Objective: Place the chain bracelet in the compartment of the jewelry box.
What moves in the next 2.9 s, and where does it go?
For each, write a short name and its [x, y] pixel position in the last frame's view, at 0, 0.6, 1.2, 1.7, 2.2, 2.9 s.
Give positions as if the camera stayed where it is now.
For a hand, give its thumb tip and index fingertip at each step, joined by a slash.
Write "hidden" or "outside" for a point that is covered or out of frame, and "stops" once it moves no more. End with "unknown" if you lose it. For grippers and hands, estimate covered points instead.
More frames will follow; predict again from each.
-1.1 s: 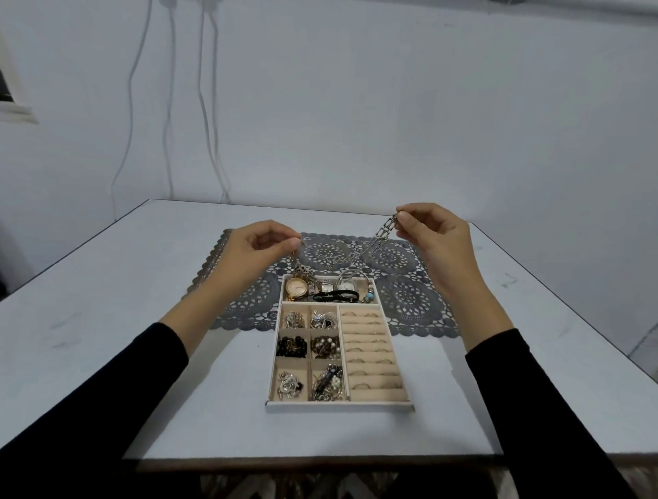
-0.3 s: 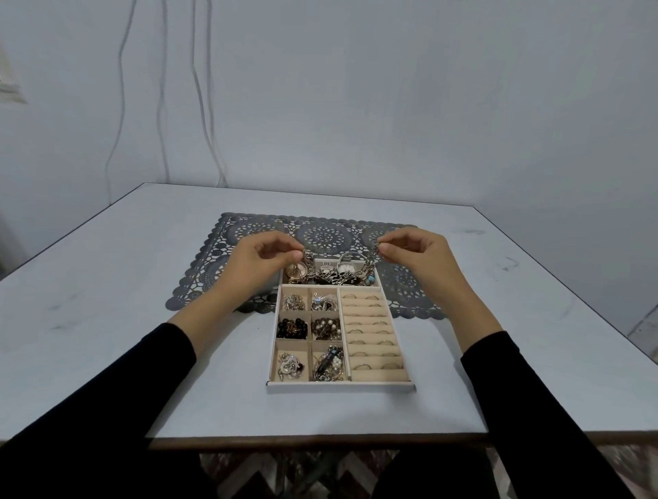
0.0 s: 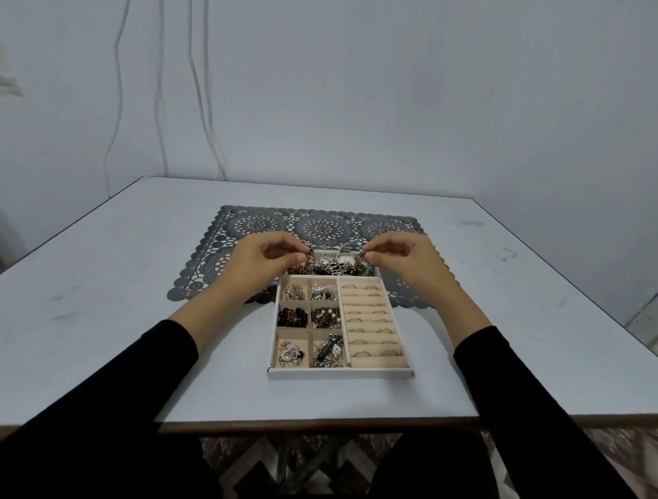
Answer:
white jewelry box with compartments: [336, 309] [336, 309] [336, 309] [337, 311] [336, 309] [334, 274]
gray lace placemat: [320, 246] [320, 246] [320, 246] [320, 246] [320, 246] [321, 226]
left hand: [303, 258]/[307, 249] [304, 265]/[311, 254] [300, 262]/[304, 253] [292, 287]/[289, 258] [285, 297]/[283, 266] [288, 263]/[285, 243]
right hand: [367, 257]/[365, 249] [373, 267]/[367, 261] [374, 268]/[367, 260] [371, 300]/[365, 275] [383, 299]/[381, 276] [374, 263]/[372, 248]

